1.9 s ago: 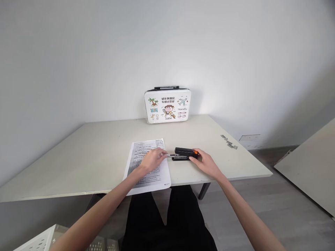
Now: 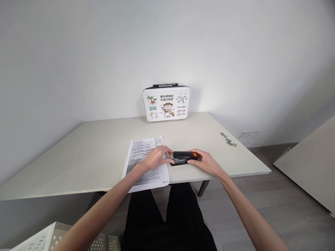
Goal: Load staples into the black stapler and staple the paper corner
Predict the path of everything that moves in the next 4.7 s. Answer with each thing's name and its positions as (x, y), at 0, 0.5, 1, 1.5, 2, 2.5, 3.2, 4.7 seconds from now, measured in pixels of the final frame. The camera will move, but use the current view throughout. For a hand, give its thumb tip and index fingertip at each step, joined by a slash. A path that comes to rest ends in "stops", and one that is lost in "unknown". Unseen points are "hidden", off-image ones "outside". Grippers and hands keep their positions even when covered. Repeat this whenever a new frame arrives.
printed paper sheets: (146, 163) (146, 165) (155, 171) (158, 174) (160, 176) (160, 176) (160, 175) (150, 171)
left hand: (176, 163)/(173, 156) (153, 188)/(163, 174) (163, 203)/(174, 186) (176, 166)/(174, 150) (181, 166)/(178, 151) (181, 166)/(178, 152) (181, 167)/(179, 152) (167, 159)/(167, 149)
right hand: (189, 160)/(188, 155) (189, 160)/(189, 155) (189, 161)/(189, 155) (173, 143)/(172, 147) (167, 145)/(169, 150) (166, 147)/(169, 151) (168, 150)/(168, 151) (189, 161)/(189, 155)

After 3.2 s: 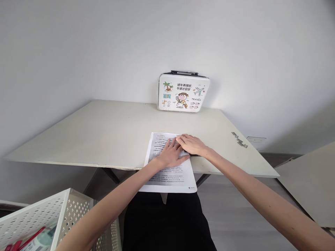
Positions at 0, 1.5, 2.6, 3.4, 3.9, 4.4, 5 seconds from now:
black stapler with orange button: (193, 153) (194, 149) (209, 139) (213, 137) (176, 143) (174, 144) (174, 145)
printed paper sheets: (167, 161) (157, 156) (186, 139) (215, 138) stops
left hand: (190, 157)/(189, 143) (177, 147)/(176, 138) (181, 153)/(180, 139) (203, 153)/(202, 142) (163, 145)/(163, 137) (157, 141)/(157, 137) (148, 139)/(151, 138)
right hand: (178, 139)/(177, 140) (199, 153)/(199, 147) (210, 144)/(213, 142) (215, 142)/(217, 140) (180, 146)/(181, 144) (185, 140)/(179, 143) (178, 145)/(178, 143)

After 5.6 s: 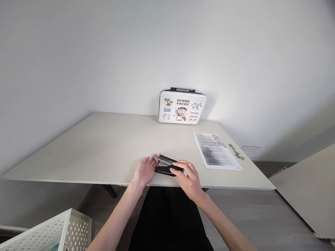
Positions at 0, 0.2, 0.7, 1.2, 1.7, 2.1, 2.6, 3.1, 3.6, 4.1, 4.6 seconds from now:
black stapler with orange button: (169, 166) (169, 165) (180, 162) (175, 150) (165, 135) (166, 132) stops
short strip of staples: hidden (153, 161) (152, 161) (150, 162) (149, 162) (149, 163) (173, 166) (224, 159) (246, 160) stops
left hand: (152, 156)/(158, 155) (152, 157)/(157, 154) (157, 158)/(160, 153) (159, 160)/(160, 154) (148, 156)/(152, 155) (147, 155)/(154, 155) (167, 154)/(179, 159) (181, 158)/(180, 158) (152, 155)/(150, 151) (149, 153)/(149, 151) (149, 153)/(149, 153)
right hand: (179, 171)/(168, 170) (181, 170)/(170, 170) (190, 168)/(185, 162) (176, 153)/(178, 150) (167, 137)/(168, 134) (168, 142)/(168, 137) (175, 168)/(171, 166) (224, 161)/(222, 159) (245, 160)/(244, 159) (250, 161)/(249, 159) (249, 161)/(247, 161)

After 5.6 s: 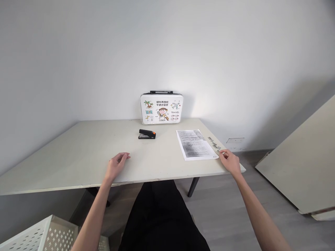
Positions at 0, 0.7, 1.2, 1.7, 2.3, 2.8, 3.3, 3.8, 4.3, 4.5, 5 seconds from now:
black stapler with orange button: (147, 134) (147, 134) (147, 134) (147, 134) (147, 134) (147, 134) (147, 134) (147, 134) (144, 135) (132, 136) (131, 135)
printed paper sheets: (196, 144) (196, 144) (196, 144) (196, 144) (196, 144) (194, 145) (174, 157) (142, 164) (133, 161) stops
left hand: (127, 154)/(129, 155) (127, 154)/(129, 155) (128, 153)/(129, 155) (128, 153)/(129, 155) (128, 154)/(129, 155) (127, 155)/(129, 156) (128, 155)/(130, 157) (133, 160)/(131, 155) (127, 160)/(127, 155) (124, 159)/(125, 154) (123, 159)/(123, 155)
right hand: (221, 154)/(220, 154) (220, 153)/(220, 154) (220, 153)/(220, 153) (220, 152)/(220, 153) (219, 152)/(220, 148) (195, 146)/(194, 139) (170, 164)/(169, 152) (143, 157)/(146, 151) (148, 138)/(149, 133) (138, 138)/(138, 134) (185, 142)/(184, 136)

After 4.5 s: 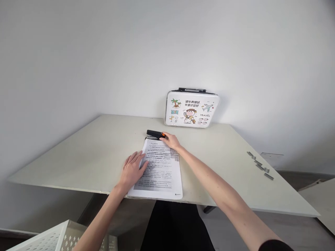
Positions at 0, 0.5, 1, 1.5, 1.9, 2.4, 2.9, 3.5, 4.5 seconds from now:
bunch of staple strips: (258, 163) (258, 163) (256, 157) (218, 141) (176, 134) (170, 136) stops
left hand: (147, 162)/(147, 155) (146, 161)/(146, 156) (148, 159)/(145, 154) (147, 161)/(145, 155) (147, 162)/(147, 157) (147, 162)/(148, 156) (146, 158)/(147, 154) (145, 156)/(144, 155) (155, 135)/(154, 132)
right hand: (161, 138)/(160, 133) (220, 152)/(218, 143) (250, 160)/(262, 153) (214, 140)/(214, 138) (172, 133)/(171, 135) (176, 127)/(171, 130) (191, 142)/(189, 144) (197, 148)/(196, 150) (206, 162)/(206, 165)

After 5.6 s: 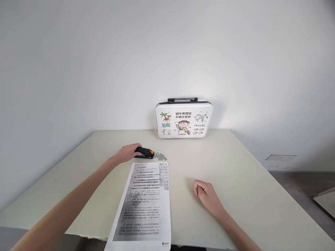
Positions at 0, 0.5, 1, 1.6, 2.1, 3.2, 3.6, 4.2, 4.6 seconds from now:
black stapler with orange button: (143, 153) (171, 172) (194, 192) (196, 199) (196, 199) (198, 199) (199, 198) stops
left hand: (141, 151)/(141, 151) (166, 171)/(167, 167) (190, 194)/(188, 189) (175, 203)/(176, 191) (171, 201)/(174, 189) (183, 201)/(185, 196) (176, 198)/(179, 195) (158, 160)/(160, 157) (157, 155)/(157, 154)
right hand: (198, 191)/(199, 196) (198, 186)/(195, 186) (198, 197)/(196, 188) (203, 203)/(200, 193) (213, 194)/(206, 188) (205, 199)/(203, 191) (205, 202)/(206, 195) stops

